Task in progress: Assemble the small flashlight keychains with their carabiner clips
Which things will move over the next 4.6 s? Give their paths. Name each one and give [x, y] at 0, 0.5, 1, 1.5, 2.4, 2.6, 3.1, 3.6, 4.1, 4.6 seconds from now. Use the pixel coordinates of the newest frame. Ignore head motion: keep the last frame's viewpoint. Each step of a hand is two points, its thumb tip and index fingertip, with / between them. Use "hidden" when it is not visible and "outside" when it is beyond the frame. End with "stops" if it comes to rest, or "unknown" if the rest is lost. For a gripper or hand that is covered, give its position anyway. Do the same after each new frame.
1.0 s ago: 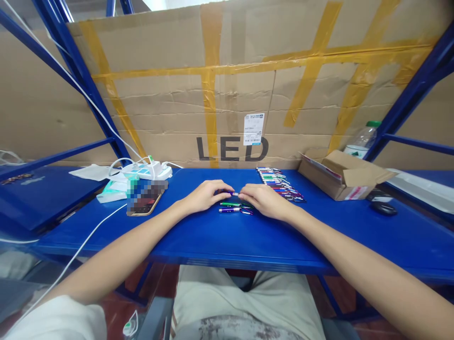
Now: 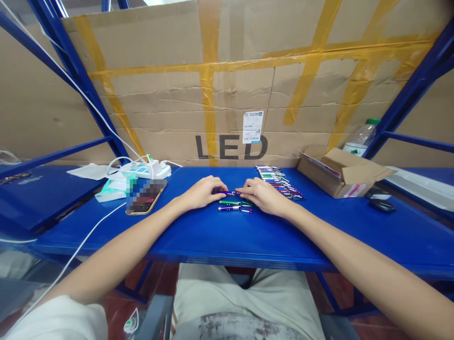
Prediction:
purple flashlight keychain: [228, 194] [200, 179] [194, 170] [195, 167] hidden hidden [195, 167] stops
purple flashlight keychain: [228, 209] [228, 209] [228, 209] [228, 209] [227, 214] [227, 211] [244, 181] [241, 187] stops
left hand: [226, 195]/[228, 193] [199, 179]/[200, 178] [193, 171]/[194, 171] [194, 167]/[195, 168] [206, 164]/[205, 167] [215, 165]/[215, 168] [214, 164]/[217, 171] [211, 160]/[222, 174] [199, 153]/[220, 165] [199, 154]/[222, 167]
right hand: [241, 194]/[233, 193] [240, 192]/[234, 190] [241, 191]/[237, 189] [243, 191]/[239, 192] [232, 213]/[228, 213] [231, 210]/[230, 211] [243, 184]/[238, 183] [241, 191]/[234, 190] stops

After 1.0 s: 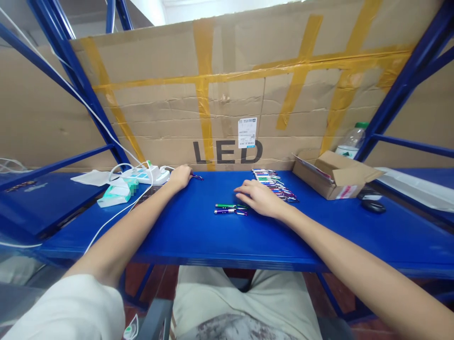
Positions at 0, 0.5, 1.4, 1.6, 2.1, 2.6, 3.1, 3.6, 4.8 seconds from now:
purple flashlight keychain: [224, 212] [224, 212] [224, 217] [223, 215] [239, 185] [237, 191] stops
left hand: [191, 176]/[192, 176] [192, 172]/[193, 173] [204, 169]/[203, 172] [212, 170]/[212, 173] [210, 169]/[214, 176] [207, 166]/[218, 179] [195, 160]/[217, 170] [196, 160]/[218, 172] [217, 174]/[219, 183]
right hand: [237, 195]/[233, 193] [238, 195]/[235, 196] [227, 216]/[224, 216] [227, 213]/[226, 214] [238, 188]/[234, 187] [236, 194]/[230, 194] stops

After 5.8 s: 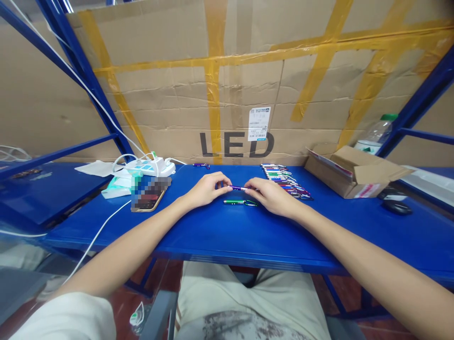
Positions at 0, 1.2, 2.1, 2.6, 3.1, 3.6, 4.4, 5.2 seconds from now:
purple flashlight keychain: [237, 188] [216, 182] [204, 170] [206, 169] [204, 168] [203, 167] [201, 167] hidden
green flashlight keychain: [234, 202] [234, 202] [234, 202] [234, 202] [234, 202] [234, 203] [246, 190] [249, 184]
left hand: [233, 187]/[231, 188] [211, 182]/[211, 182] [202, 173]/[204, 175] [207, 173]/[209, 169] [209, 174]/[207, 168] [208, 174]/[207, 169] [218, 160]/[230, 167] [206, 153]/[225, 165]
right hand: [245, 190]/[243, 192] [245, 191]/[241, 194] [240, 199]/[236, 200] [241, 199]/[238, 201] [240, 200]/[236, 202] [239, 204]/[237, 205] [247, 187]/[247, 194] [249, 186]/[248, 191]

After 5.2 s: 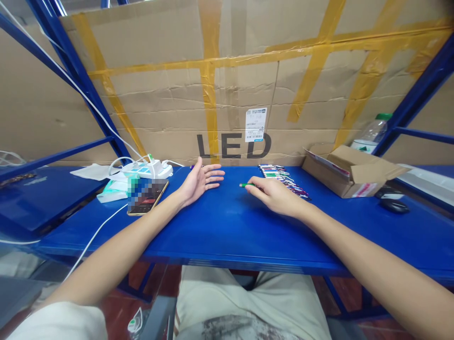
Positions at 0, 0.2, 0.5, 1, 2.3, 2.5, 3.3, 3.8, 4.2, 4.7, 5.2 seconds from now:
green flashlight keychain: [246, 185] [249, 185] [247, 188] [249, 184] [254, 180] [254, 179] [253, 181] [253, 182] [249, 182] [241, 191] [221, 187]
left hand: [203, 155]/[222, 167] [201, 154]/[223, 165] [202, 156]/[225, 168] [202, 155]/[225, 167] [207, 163]/[224, 167] [206, 165]/[223, 167] [207, 162]/[225, 168] [206, 161]/[224, 168] [226, 173]/[230, 178] [240, 193]/[241, 191] [221, 186]/[218, 187]
right hand: [246, 187]/[246, 193] [247, 186]/[247, 192] [246, 190]/[246, 195] [247, 186]/[245, 191] [252, 182]/[253, 187] [252, 181]/[254, 188] [251, 183]/[249, 188] [250, 184]/[250, 190] [250, 185]/[245, 188] [245, 195]/[242, 200] [248, 195]/[244, 196]

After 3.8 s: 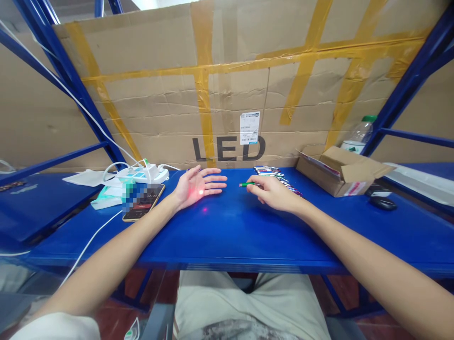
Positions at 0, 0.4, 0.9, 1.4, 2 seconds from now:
green flashlight keychain: [248, 184] [244, 184] [237, 193] [218, 190] [201, 178]
left hand: [202, 164]/[220, 171] [222, 176]/[226, 181] [235, 195]/[237, 194] [217, 189]/[214, 190] [198, 181]/[203, 179]
right hand: [246, 187]/[246, 192] [245, 187]/[241, 190] [240, 197]/[239, 203] stops

